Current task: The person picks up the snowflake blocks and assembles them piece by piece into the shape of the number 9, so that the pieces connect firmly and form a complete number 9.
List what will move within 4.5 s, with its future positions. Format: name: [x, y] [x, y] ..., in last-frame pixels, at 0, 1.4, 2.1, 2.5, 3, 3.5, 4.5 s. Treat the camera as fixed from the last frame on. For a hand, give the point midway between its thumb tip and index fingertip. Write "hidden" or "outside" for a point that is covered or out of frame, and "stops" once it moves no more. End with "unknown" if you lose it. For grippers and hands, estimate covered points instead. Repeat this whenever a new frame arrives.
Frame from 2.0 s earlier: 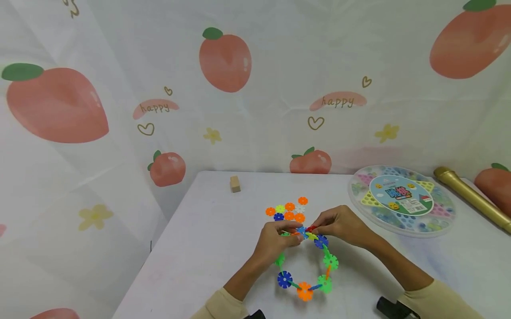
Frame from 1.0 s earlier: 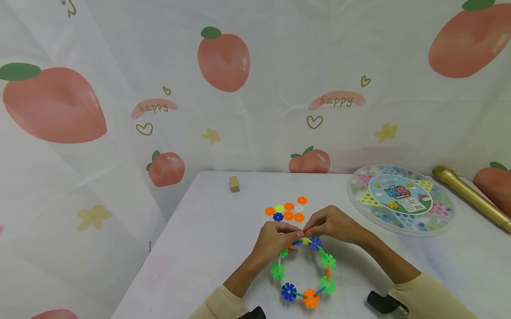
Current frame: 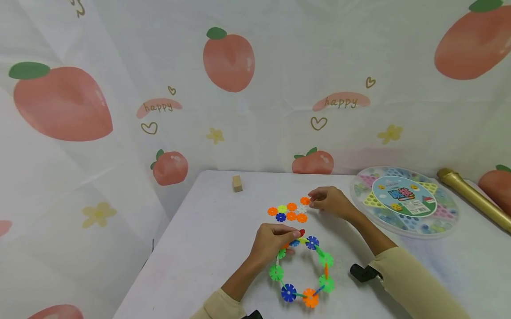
orange snowflake block: [305, 201] [309, 201] [312, 216] [312, 223] [310, 228] [310, 230] [308, 226]
right hand: [308, 201] [307, 201] [310, 217] [310, 222] [308, 227] [308, 229] [307, 225]

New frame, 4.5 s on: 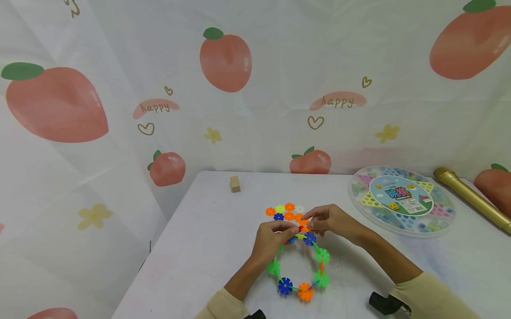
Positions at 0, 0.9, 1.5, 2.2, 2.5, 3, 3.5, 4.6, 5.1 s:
white snowflake block: [299, 209] [299, 209] [299, 209] [299, 209] [299, 209] [299, 208] [302, 208] [311, 215] [311, 217]
right hand: [304, 224] [304, 223] [303, 218] [301, 207] [297, 207] [297, 208] [300, 209] [308, 217] [308, 219]

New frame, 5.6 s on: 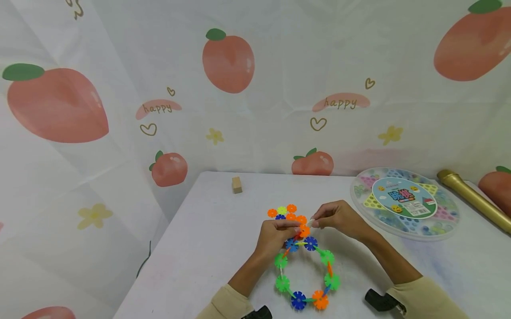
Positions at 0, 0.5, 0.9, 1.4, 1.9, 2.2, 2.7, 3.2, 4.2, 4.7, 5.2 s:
orange snowflake block: [304, 231] [304, 234] [303, 234] [304, 233] [300, 236] [298, 237] stops
white snowflake block: [311, 222] [309, 225] [308, 228] [308, 223] [303, 225] [302, 226] stops
right hand: [311, 225] [311, 228] [310, 231] [309, 224] [303, 223] [302, 219] [300, 219] [299, 221] [306, 221] stops

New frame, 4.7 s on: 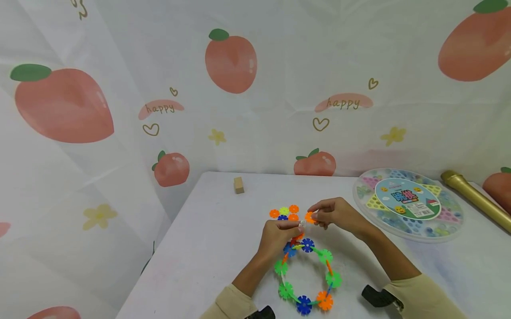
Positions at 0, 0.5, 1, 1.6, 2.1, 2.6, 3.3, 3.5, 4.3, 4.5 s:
orange snowflake block: [311, 218] [311, 219] [311, 222] [312, 223] [311, 224] [307, 219] [304, 221] [303, 222] [298, 223] [298, 224]
right hand: [309, 216] [309, 218] [308, 220] [309, 223] [308, 223] [308, 216] [304, 219] [303, 221] [299, 209] [296, 207]

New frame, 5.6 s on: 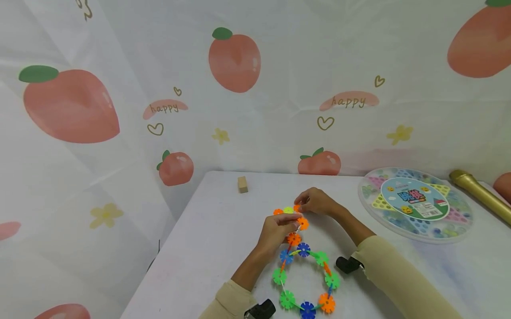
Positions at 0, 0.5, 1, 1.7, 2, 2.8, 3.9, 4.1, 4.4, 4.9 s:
orange snowflake block: [298, 208] [303, 211] [309, 216] [313, 218] [312, 220] [310, 223] [306, 220] [303, 220] stops
right hand: [295, 208] [300, 211] [310, 217] [313, 221] [312, 223] [310, 226] [309, 221] [310, 219] [307, 217] [297, 216]

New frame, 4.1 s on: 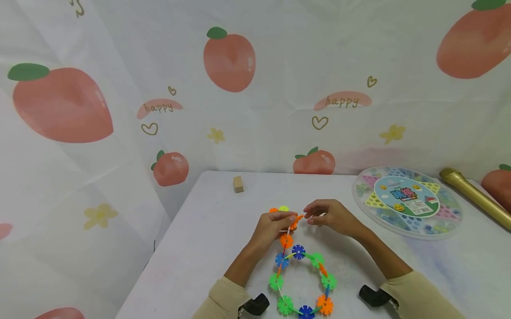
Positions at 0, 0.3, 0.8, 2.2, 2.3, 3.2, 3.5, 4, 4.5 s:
right hand: [305, 218] [302, 216] [293, 215] [297, 220] [300, 220] [307, 215] stops

